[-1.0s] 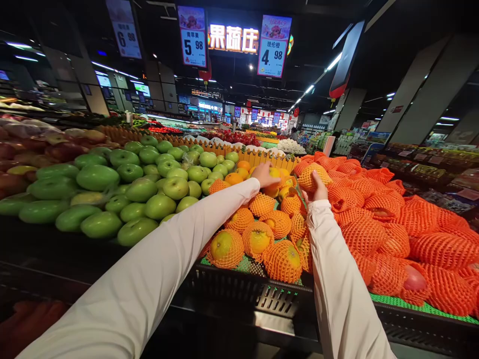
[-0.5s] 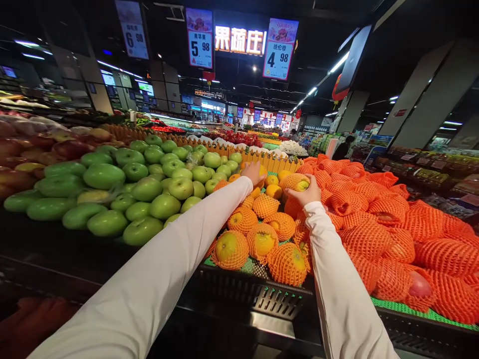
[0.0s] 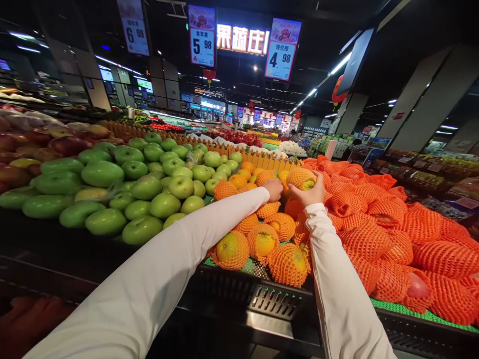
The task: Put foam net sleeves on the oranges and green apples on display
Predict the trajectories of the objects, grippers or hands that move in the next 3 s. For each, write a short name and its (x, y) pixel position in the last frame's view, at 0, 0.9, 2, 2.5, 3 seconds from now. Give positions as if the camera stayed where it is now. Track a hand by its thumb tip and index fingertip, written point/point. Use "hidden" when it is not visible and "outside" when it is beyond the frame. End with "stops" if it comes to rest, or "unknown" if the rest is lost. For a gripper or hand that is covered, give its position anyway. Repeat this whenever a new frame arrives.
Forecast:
orange in foam net: (301, 181) (301, 182) (289, 163) (278, 177) hidden
orange: hidden (274, 185) (249, 181) (249, 182) (250, 171)
left hand: (279, 194)/(281, 192) (272, 196)/(279, 189) (250, 193)/(250, 176) (251, 193)/(251, 177) (251, 182)/(254, 164)
right hand: (290, 185)/(309, 172) (289, 185)/(307, 174) (281, 168)/(295, 160) (261, 185)/(269, 182) (258, 174)/(254, 163)

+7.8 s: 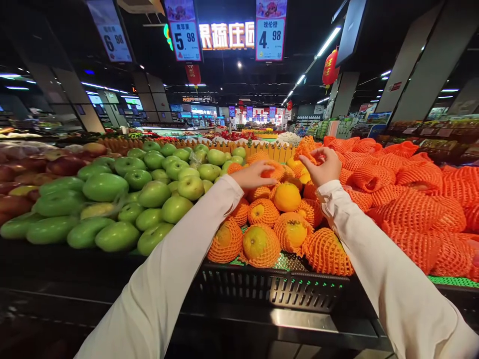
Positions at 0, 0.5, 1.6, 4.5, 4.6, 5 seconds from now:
orange foam net sleeve: hidden (277, 162) (285, 164) (290, 189) (286, 192) (287, 196)
left hand: (277, 184)/(277, 173) (268, 155)/(266, 152) (274, 173)/(275, 174) (268, 206)/(272, 200) (266, 207)/(277, 197) (269, 206)/(286, 196)
right hand: (300, 157)/(311, 157) (286, 164)/(290, 165) (290, 156)/(299, 161) unknown

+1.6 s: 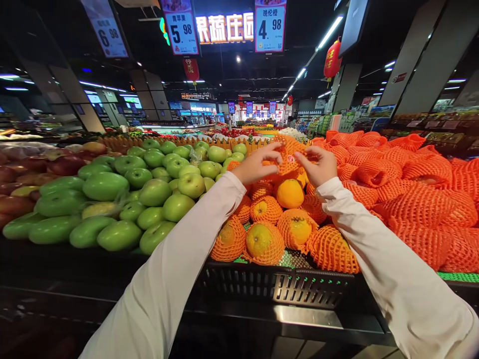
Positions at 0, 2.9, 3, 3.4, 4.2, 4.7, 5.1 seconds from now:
orange: (290, 193) (292, 191) (289, 191) (290, 194) (301, 158) (296, 158) (295, 159)
orange foam net sleeve: (287, 160) (293, 185) (289, 188) (290, 192) (302, 153) (297, 155) (297, 156)
left hand: (276, 169)/(277, 169) (270, 202)/(274, 197) (269, 203)/(280, 193) (271, 203)/(289, 193) (284, 161)/(280, 167) (274, 158)/(267, 157) (277, 162)/(270, 155)

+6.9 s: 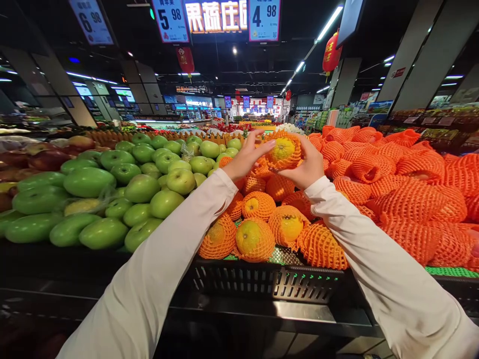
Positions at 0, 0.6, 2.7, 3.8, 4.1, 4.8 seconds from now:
orange: hidden hidden hidden (316, 148) (306, 173) (285, 179)
orange foam net sleeve: hidden hidden (336, 149) (351, 141) (340, 147) (329, 145)
left hand: (274, 141)/(271, 135) (281, 168)/(276, 136) (290, 161)/(281, 152) (312, 166)/(313, 139) (296, 191)/(309, 165) (288, 199)/(287, 172)
right hand: (272, 167)/(282, 132) (268, 167)/(282, 117) (339, 153)/(338, 153) (356, 146)/(361, 143) (344, 146)/(352, 140) (329, 142)/(337, 133)

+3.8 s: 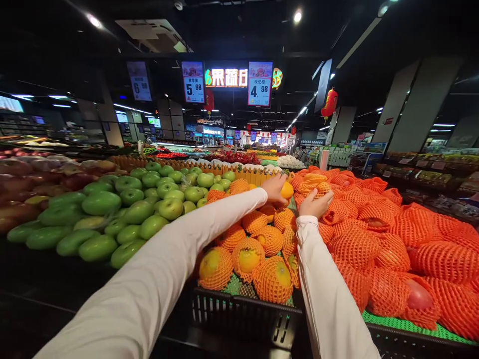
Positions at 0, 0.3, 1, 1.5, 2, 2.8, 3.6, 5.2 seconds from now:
orange: (286, 189) (267, 212) (249, 216) (248, 222) (248, 222) (248, 222) (248, 222) (257, 221)
orange foam net sleeve: (314, 186) (306, 190) (295, 188) (271, 192) (251, 187) (255, 193) (258, 204) (259, 219)
left hand: (285, 203)/(287, 180) (261, 227)/(274, 205) (251, 233)/(257, 209) (255, 211)/(256, 201) (237, 185)/(233, 180) (243, 189)/(251, 179) (249, 208)/(239, 207) (253, 212)/(238, 213)
right hand: (317, 191)/(323, 188) (308, 190)/(316, 185) (295, 187)/(302, 180) (275, 188)/(281, 186) (272, 194)/(272, 190) (265, 197)/(269, 193) (267, 193)/(269, 191) (263, 218)/(270, 219)

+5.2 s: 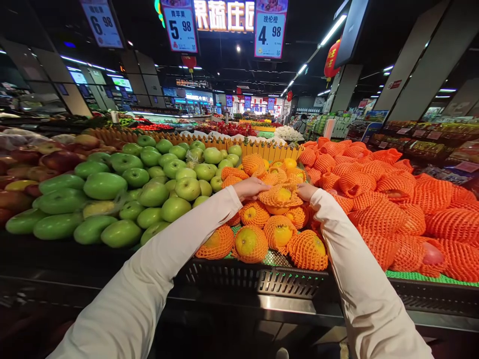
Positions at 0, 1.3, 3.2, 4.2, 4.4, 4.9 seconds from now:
orange: (281, 197) (275, 200) (266, 174) (274, 177) (276, 178) (279, 177)
orange foam net sleeve: (281, 195) (274, 197) (268, 170) (275, 173) stops
left hand: (279, 189)/(262, 191) (279, 199)/(265, 201) (269, 163)/(271, 169) (279, 183)/(274, 169) (273, 167)/(272, 167) (261, 159)/(259, 165)
right hand: (283, 194)/(290, 195) (277, 178)/(283, 183) (281, 177)/(291, 174) (275, 176)/(277, 169) (277, 172)/(279, 170) (283, 172)/(283, 166)

